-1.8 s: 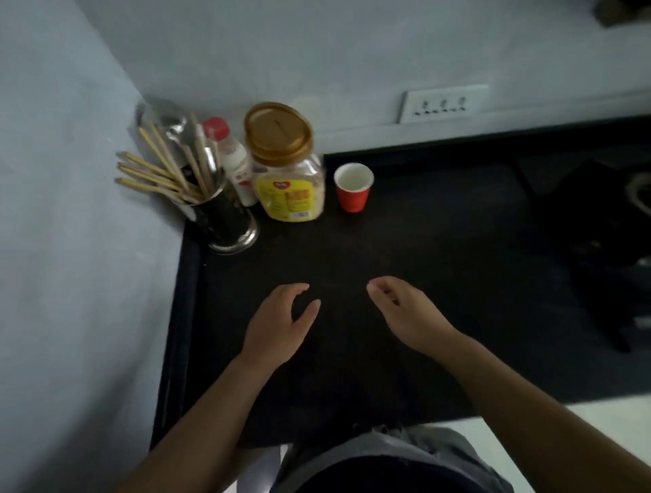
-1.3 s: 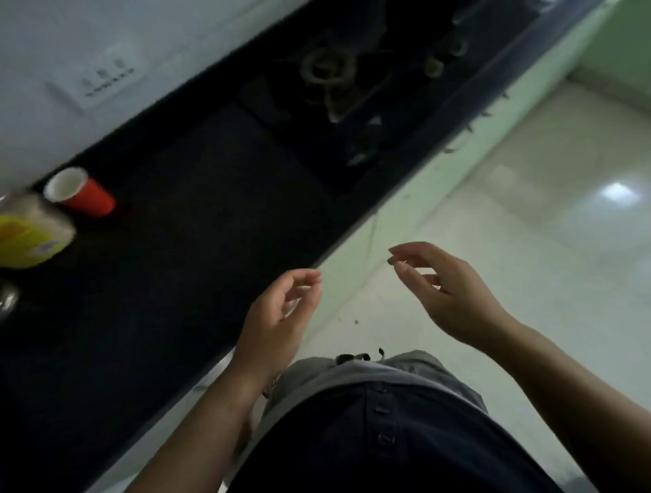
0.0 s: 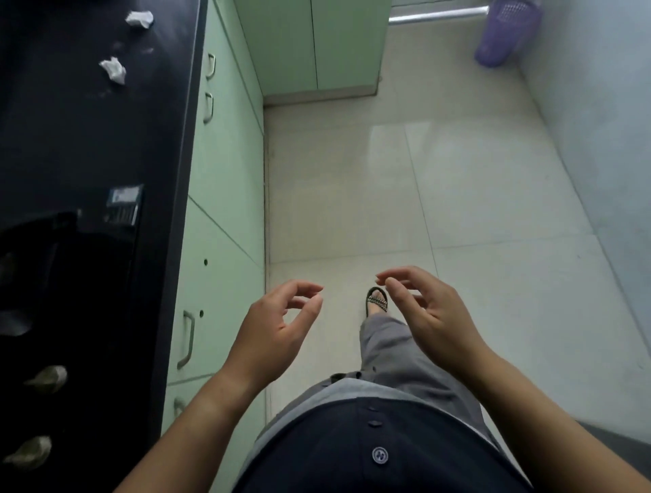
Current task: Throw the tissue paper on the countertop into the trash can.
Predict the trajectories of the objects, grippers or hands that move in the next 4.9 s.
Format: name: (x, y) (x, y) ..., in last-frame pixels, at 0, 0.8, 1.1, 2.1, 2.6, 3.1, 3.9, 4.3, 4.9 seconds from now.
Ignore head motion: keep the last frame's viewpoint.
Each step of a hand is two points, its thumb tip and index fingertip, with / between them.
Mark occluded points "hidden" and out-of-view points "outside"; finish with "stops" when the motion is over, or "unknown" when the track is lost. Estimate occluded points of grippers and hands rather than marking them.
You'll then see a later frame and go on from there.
small crumpled white tissue: (139, 18) (139, 18) (139, 18) (134, 19) (149, 32) (98, 55) hidden hidden hidden
long crumpled white tissue: (113, 70) (113, 70) (113, 70) (113, 70) (113, 70) (113, 70) (114, 65) (119, 68) outside
left hand: (319, 297)/(326, 291) (272, 22)/(277, 25) outside (167, 53)/(145, 62) (165, 53)/(143, 61) (129, 74)/(117, 86) (134, 104)/(115, 110) (136, 106)/(115, 110) (146, 27)/(140, 35)
right hand: (391, 281)/(375, 278) (308, 0)/(304, 19) outside (126, 12)/(114, 13) (143, 24)/(134, 30) (94, 51)/(81, 55) (123, 81)/(113, 81) (118, 70)/(110, 75) outside

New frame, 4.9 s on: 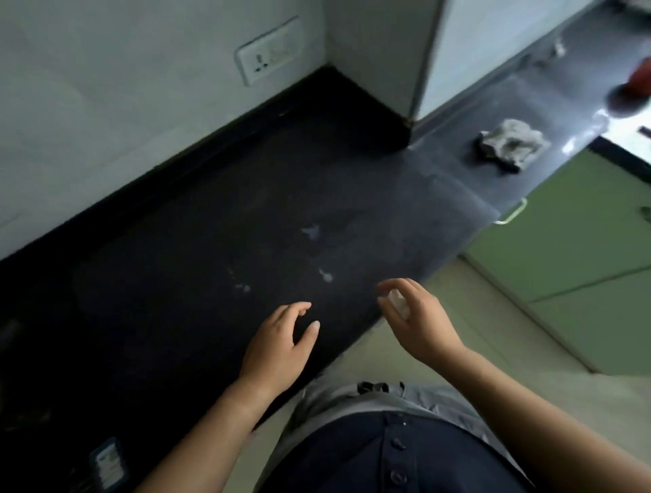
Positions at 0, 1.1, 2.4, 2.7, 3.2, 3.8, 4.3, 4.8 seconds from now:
long crumpled white tissue: (399, 302) outside outside outside outside outside outside outside
left hand: (315, 321)/(311, 302) outside outside outside outside outside outside unknown
right hand: (378, 298)/(377, 287) outside outside outside outside outside outside unknown

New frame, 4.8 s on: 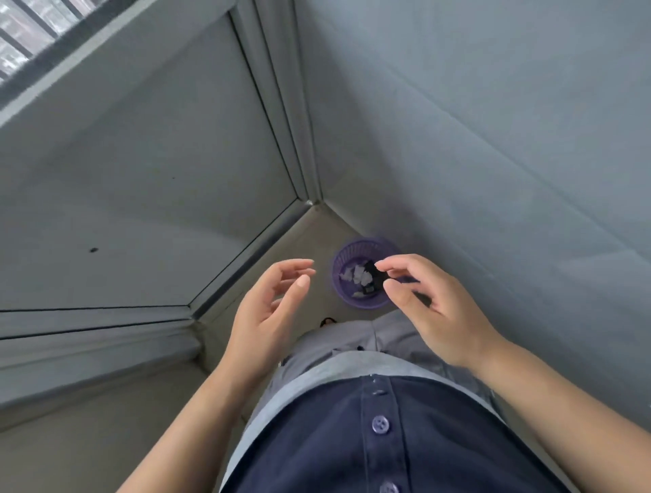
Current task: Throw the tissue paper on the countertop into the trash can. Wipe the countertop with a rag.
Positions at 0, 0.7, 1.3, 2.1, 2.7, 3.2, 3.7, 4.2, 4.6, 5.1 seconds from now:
left hand: (302, 281)/(317, 267) outside outside outside unknown
right hand: (389, 281)/(374, 268) (427, 452)/(401, 429) outside outside unknown

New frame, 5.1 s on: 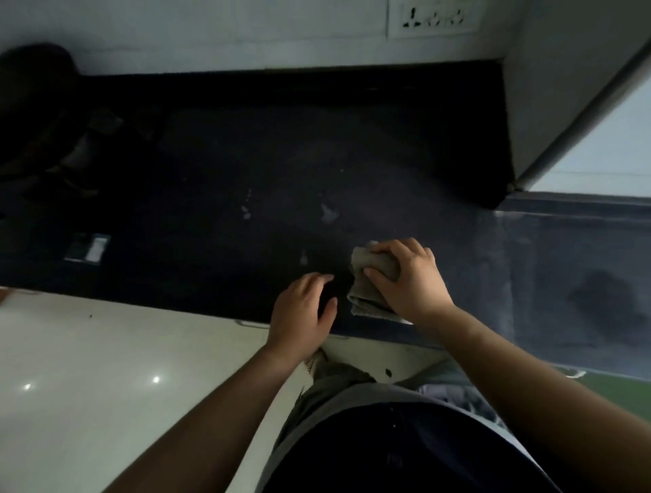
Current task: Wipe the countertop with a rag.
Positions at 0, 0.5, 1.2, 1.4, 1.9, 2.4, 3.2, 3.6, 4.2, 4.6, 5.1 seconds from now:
folded gray rag: (374, 282) (336, 272) (314, 251) (303, 266) (259, 211) (233, 195) (201, 188) (196, 177) (284, 209) (348, 212) (350, 205)
left hand: (335, 298)/(331, 276) (255, 278)/(254, 253) (254, 278)/(254, 254) (248, 274)/(251, 251) (180, 218)/(182, 198) (170, 217)/(174, 198) (171, 219)/(175, 199) (172, 219)/(175, 199) (206, 215)/(214, 196) (261, 238)/(264, 219) (263, 240)/(264, 217)
right hand: (368, 269)/(372, 245) (324, 269)/(332, 250) (300, 242)/(308, 227) (289, 261)/(294, 246) (244, 196)/(256, 186) (217, 183)/(227, 173) (184, 181)/(190, 172) (179, 165)/(188, 157) (272, 198)/(282, 187) (343, 197)/(355, 184) (342, 190)/(349, 181)

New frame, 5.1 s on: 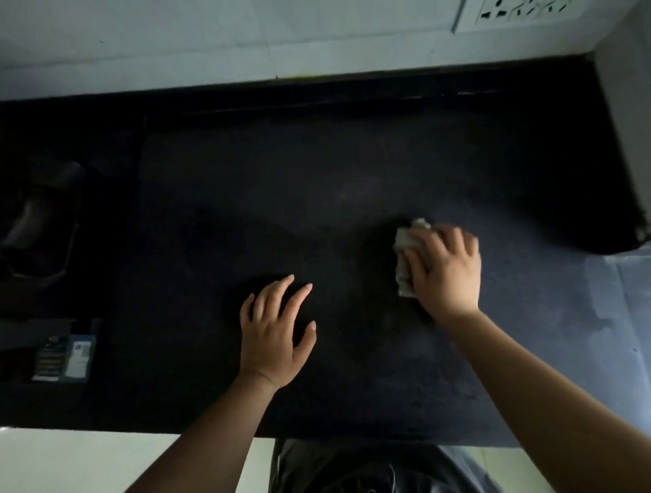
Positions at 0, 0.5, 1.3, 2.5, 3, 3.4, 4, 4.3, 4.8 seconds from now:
folded gray rag: (413, 257) (380, 303) (368, 307) (258, 356) (298, 366) (334, 349) (354, 358) (400, 417) outside
left hand: (312, 320)/(306, 286) (311, 321)/(306, 285) (262, 341)/(261, 305) (185, 354)/(186, 319) (229, 389)/(239, 353) (228, 388)/(239, 351) (227, 390)/(239, 353) (277, 414)/(287, 370) outside
right hand: (411, 247)/(415, 231) (375, 297)/(372, 278) (367, 298)/(374, 280) (256, 348)/(265, 327) (296, 361)/(307, 340) (333, 339)/(349, 320) (351, 352)/(367, 331) (403, 408)/(418, 385) outside

